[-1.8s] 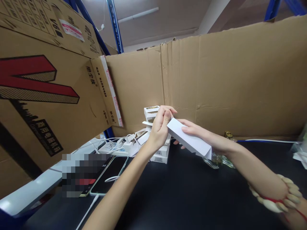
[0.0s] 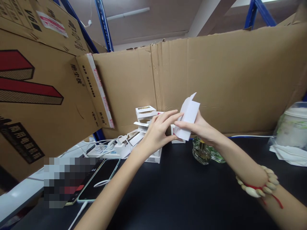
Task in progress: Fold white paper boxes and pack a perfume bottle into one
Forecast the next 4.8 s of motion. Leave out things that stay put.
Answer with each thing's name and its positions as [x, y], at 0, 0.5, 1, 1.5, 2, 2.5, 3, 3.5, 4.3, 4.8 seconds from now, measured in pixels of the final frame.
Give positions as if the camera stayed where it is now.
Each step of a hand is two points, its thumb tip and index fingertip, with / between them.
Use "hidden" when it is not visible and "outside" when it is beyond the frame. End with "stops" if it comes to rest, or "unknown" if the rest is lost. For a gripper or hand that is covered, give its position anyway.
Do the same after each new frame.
plain white paper box insert: [187, 118] [191, 110] [198, 106] [199, 114] [194, 130] [179, 163] stops
white perfume box with yellow flower picture: [146, 112] [146, 112] [144, 97] [170, 143] [156, 124] [161, 111] [176, 111] [169, 114] [177, 124] [160, 118]
left hand: [179, 136]/[183, 114] [147, 119]/[146, 117] [130, 95]/[125, 93] [170, 119]/[168, 118] [141, 100]/[140, 103] [167, 122]/[164, 125] [183, 138]/[174, 126] [171, 119]/[155, 100] [185, 129]/[162, 105] [141, 106]/[161, 106]
right hand: [174, 123]/[182, 109] [182, 115]/[195, 102] [188, 105]/[196, 99] [204, 100]/[189, 99] [181, 124]/[182, 119] [178, 119]/[175, 124] [181, 117]/[180, 108] [175, 119]/[182, 99] [180, 120]/[178, 108] [171, 144]/[162, 115]

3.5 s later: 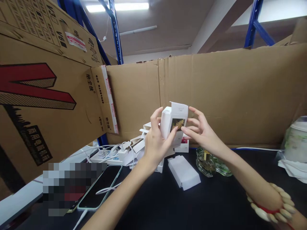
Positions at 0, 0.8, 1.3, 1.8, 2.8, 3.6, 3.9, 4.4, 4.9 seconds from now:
white perfume box with yellow flower picture: [175, 123] [183, 134] [166, 127] [169, 116] [182, 136] [187, 166] [187, 164] stops
left hand: [177, 128]/[163, 110] [190, 139]/[168, 115] [149, 115]/[167, 116] [162, 116]/[159, 109] [180, 145]/[181, 134] [190, 179]/[186, 163] [189, 176]/[181, 158] [183, 171]/[174, 157] [183, 171]/[172, 156]
right hand: [181, 129]/[187, 109] [185, 130]/[184, 119] [177, 153]/[169, 125] [183, 133]/[180, 116] [187, 149]/[185, 128] [198, 188]/[195, 156] [199, 179]/[197, 157] [197, 183]/[194, 157] [196, 186]/[193, 158]

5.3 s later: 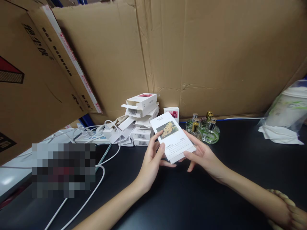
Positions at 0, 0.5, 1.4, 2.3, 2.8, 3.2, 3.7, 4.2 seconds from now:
plain white paper box insert: [167, 147] [167, 147] [167, 147] [167, 147] [173, 145] [176, 148] [178, 153] [175, 155]
white perfume box with yellow flower picture: [172, 137] [173, 135] [162, 149] [154, 145] [150, 138] stops
left hand: [168, 144]/[159, 131] [173, 148]/[167, 136] [164, 143]/[164, 140] [147, 145]/[142, 132] [147, 140]/[138, 127] [171, 159]/[174, 146] [166, 153]/[167, 144] [168, 153]/[165, 143]
right hand: [182, 153]/[181, 129] [183, 150]/[182, 129] [179, 162]/[171, 153] [179, 163]/[173, 145] [180, 163]/[174, 147] [181, 159]/[175, 151] [186, 149]/[182, 143] [184, 154]/[181, 139]

